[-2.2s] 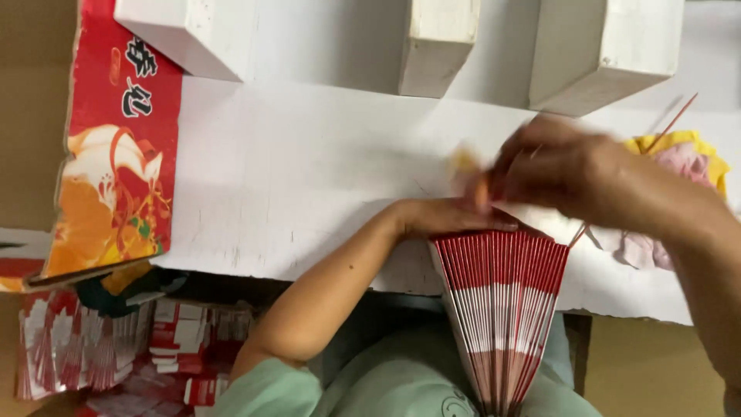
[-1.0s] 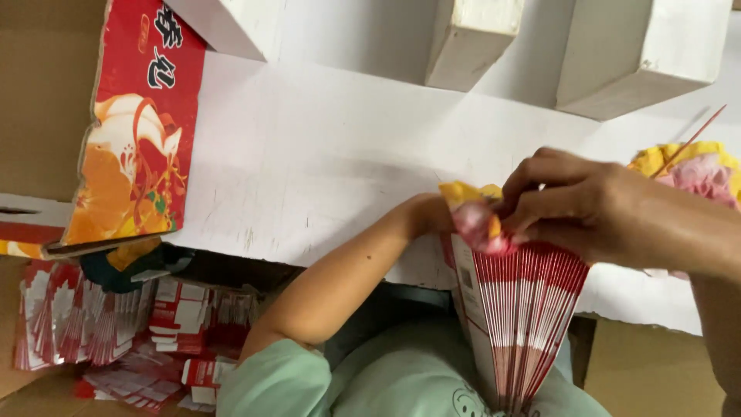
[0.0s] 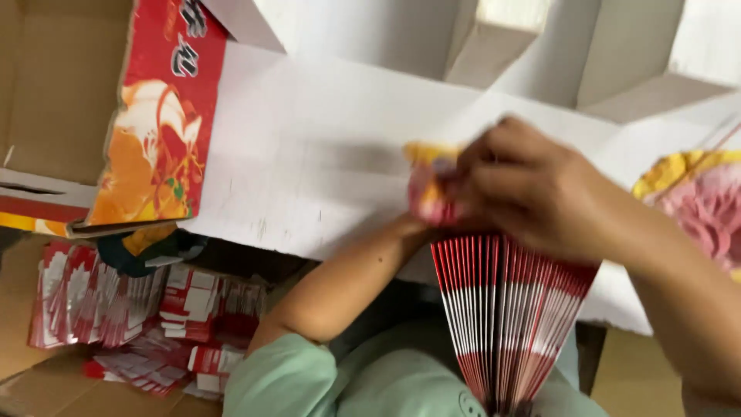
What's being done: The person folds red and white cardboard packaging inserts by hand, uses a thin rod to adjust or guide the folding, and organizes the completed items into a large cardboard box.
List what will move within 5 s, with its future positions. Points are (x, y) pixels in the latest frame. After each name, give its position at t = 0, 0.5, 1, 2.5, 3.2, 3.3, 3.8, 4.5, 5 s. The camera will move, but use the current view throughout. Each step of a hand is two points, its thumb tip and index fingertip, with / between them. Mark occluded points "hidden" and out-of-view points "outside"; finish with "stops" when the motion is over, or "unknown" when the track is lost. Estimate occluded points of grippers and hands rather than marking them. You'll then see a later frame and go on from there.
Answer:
stack of red and white flat cartons: (509, 310) (511, 307) (498, 290) (486, 290) (484, 303) (489, 305) (482, 311) (486, 315) (493, 315)
yellow cloth with dark red stain: (431, 185) (413, 223) (502, 122) (501, 217) (477, 208) (479, 197) (494, 164) (496, 215) (485, 224)
left hand: (504, 199)/(508, 179) (508, 205)/(521, 194) (515, 214)/(532, 213) (516, 212)/(531, 221) (503, 211)/(517, 215) (510, 215)/(522, 219) (514, 222)/(531, 228) (496, 236)/(513, 241) (522, 217)/(540, 231)
right hand: (471, 220)/(459, 206) (460, 227)/(440, 209) (533, 180)/(517, 161) (597, 231)/(598, 219) (537, 238)/(535, 223) (532, 218)/(531, 201) (533, 204)/(532, 178) (488, 267)/(479, 249) (526, 249)/(505, 248)

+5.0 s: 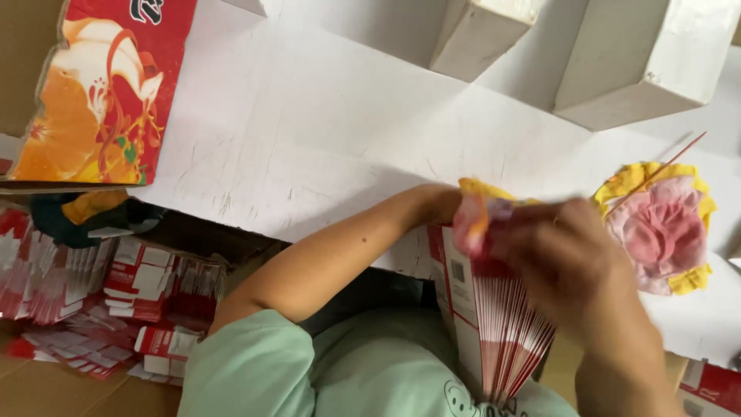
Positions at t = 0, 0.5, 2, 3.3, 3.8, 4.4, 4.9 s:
stack of red and white flat cartons: (492, 307) (503, 288) (550, 349) (398, 337) (400, 336) (399, 325) (385, 341)
yellow cloth with dark red stain: (480, 218) (596, 182) (603, 130) (603, 130) (603, 130) (528, 193) (435, 218)
left hand: (527, 209)/(541, 225) (532, 212)/(537, 225) (471, 328)/(555, 232) (380, 394)/(379, 310) (386, 377)/(387, 272) (389, 359)/(375, 269) (388, 345)/(367, 265)
right hand: (544, 236)/(524, 233) (713, 175)/(726, 164) (535, 346)/(620, 229) (381, 360)/(415, 266) (579, 303)/(564, 269) (459, 298)/(464, 271) (407, 320)/(396, 309)

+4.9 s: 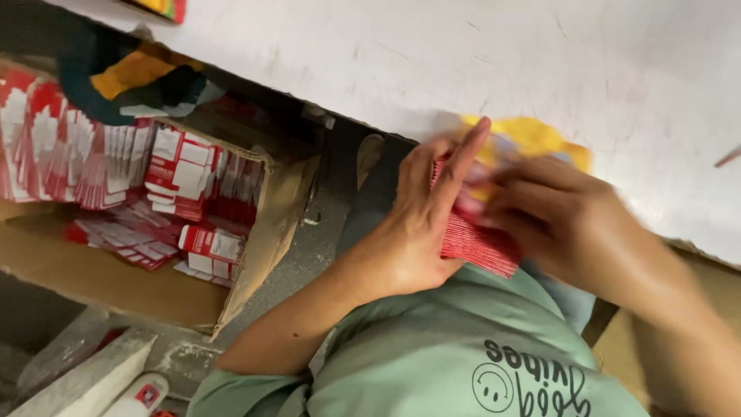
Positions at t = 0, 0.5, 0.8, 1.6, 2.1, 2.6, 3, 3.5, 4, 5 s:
stack of red and white flat cartons: (475, 237) (485, 237) (481, 227) (485, 241) (443, 239) (454, 198) (453, 199) (462, 213) (471, 241) (482, 241)
yellow cloth with dark red stain: (509, 156) (517, 145) (536, 147) (504, 122) (498, 181) (519, 185) (519, 184) (527, 179) (517, 163) (505, 132)
left hand: (467, 255)/(477, 127) (467, 262)/(483, 130) (470, 265)/(466, 133) (463, 272)/(464, 133) (458, 242)/(468, 131) (474, 245)/(500, 153) (468, 248)/(482, 149) (474, 249)/(479, 155) (467, 267)/(464, 156) (468, 278)/(459, 152)
right hand: (495, 227)/(486, 210) (501, 209)/(497, 190) (544, 205)/(538, 189) (499, 186)/(493, 167) (472, 266)/(464, 248) (474, 259)/(465, 241) (485, 263)/(466, 248) (478, 245)/(480, 229) (488, 223)/(477, 212) (498, 189)/(492, 175)

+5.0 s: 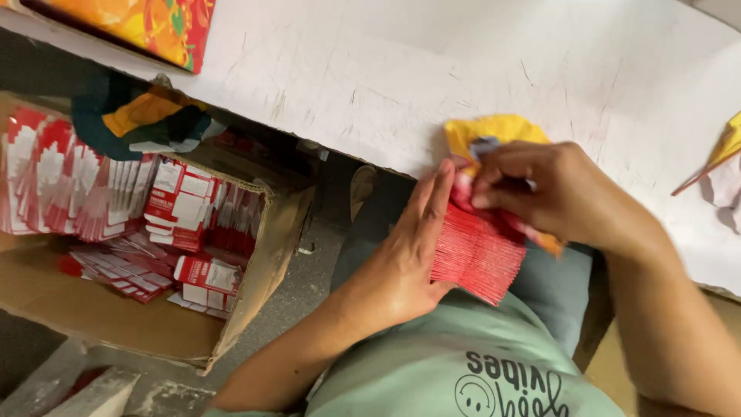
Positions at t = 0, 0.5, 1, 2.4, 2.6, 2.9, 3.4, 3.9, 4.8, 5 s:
stack of red and white flat cartons: (475, 249) (482, 239) (459, 241) (564, 133) (562, 139) (559, 138) (570, 114) (572, 130) (553, 163) (558, 164)
yellow cloth with dark red stain: (492, 151) (565, 126) (660, 93) (660, 93) (621, 112) (599, 138) (544, 174) (646, 114) (580, 124) (596, 106)
left hand: (463, 286)/(450, 166) (468, 285)/(450, 162) (441, 304)/(444, 169) (548, 211)/(610, 33) (542, 208)/(604, 35) (552, 200)/(608, 32) (561, 185)/(618, 31) (546, 185)/(617, 29) (555, 208)/(588, 94) (558, 205)/(597, 76)

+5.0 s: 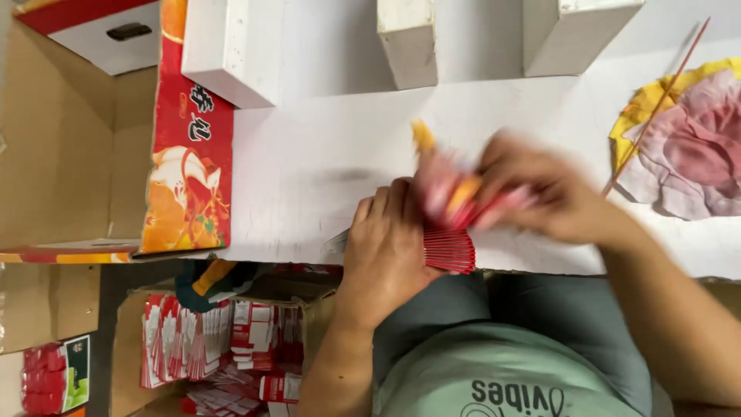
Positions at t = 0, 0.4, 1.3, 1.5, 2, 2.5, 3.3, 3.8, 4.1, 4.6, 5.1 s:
stack of red and white flat cartons: (434, 237) (429, 239) (435, 225) (434, 229) (433, 235) (424, 231) (431, 336) (450, 364) (456, 359) (454, 352) (455, 367)
yellow cloth with dark red stain: (452, 188) (433, 195) (449, 116) (430, 162) (419, 152) (515, 162) (507, 227) (437, 275) (429, 294) (402, 278) (358, 334)
left hand: (457, 263)/(425, 180) (453, 261)/(419, 194) (445, 269)/(419, 178) (445, 267)/(415, 181) (448, 267)/(418, 182) (433, 255)/(410, 171) (385, 366)/(433, 272) (392, 383)/(467, 299) (397, 369)/(454, 284) (403, 370)/(452, 290) (402, 371)/(454, 292)
right hand: (489, 217)/(486, 206) (478, 227)/(474, 215) (464, 176)/(465, 164) (458, 189)/(460, 176) (452, 165)/(451, 167) (527, 171)/(535, 148) (534, 256)/(535, 215) (461, 278)/(450, 267) (467, 321)/(445, 309) (435, 302)/(414, 298) (400, 338)/(375, 341)

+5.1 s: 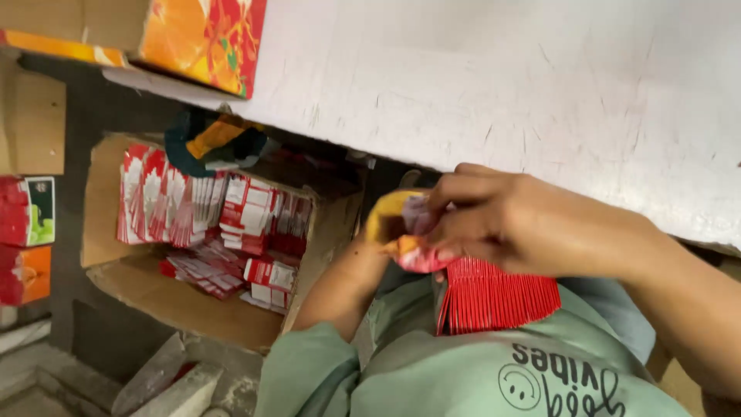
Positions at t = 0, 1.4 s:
stack of red and white flat cartons: (496, 292) (455, 247)
left hand: (433, 285)/(513, 215) (429, 237)/(479, 188)

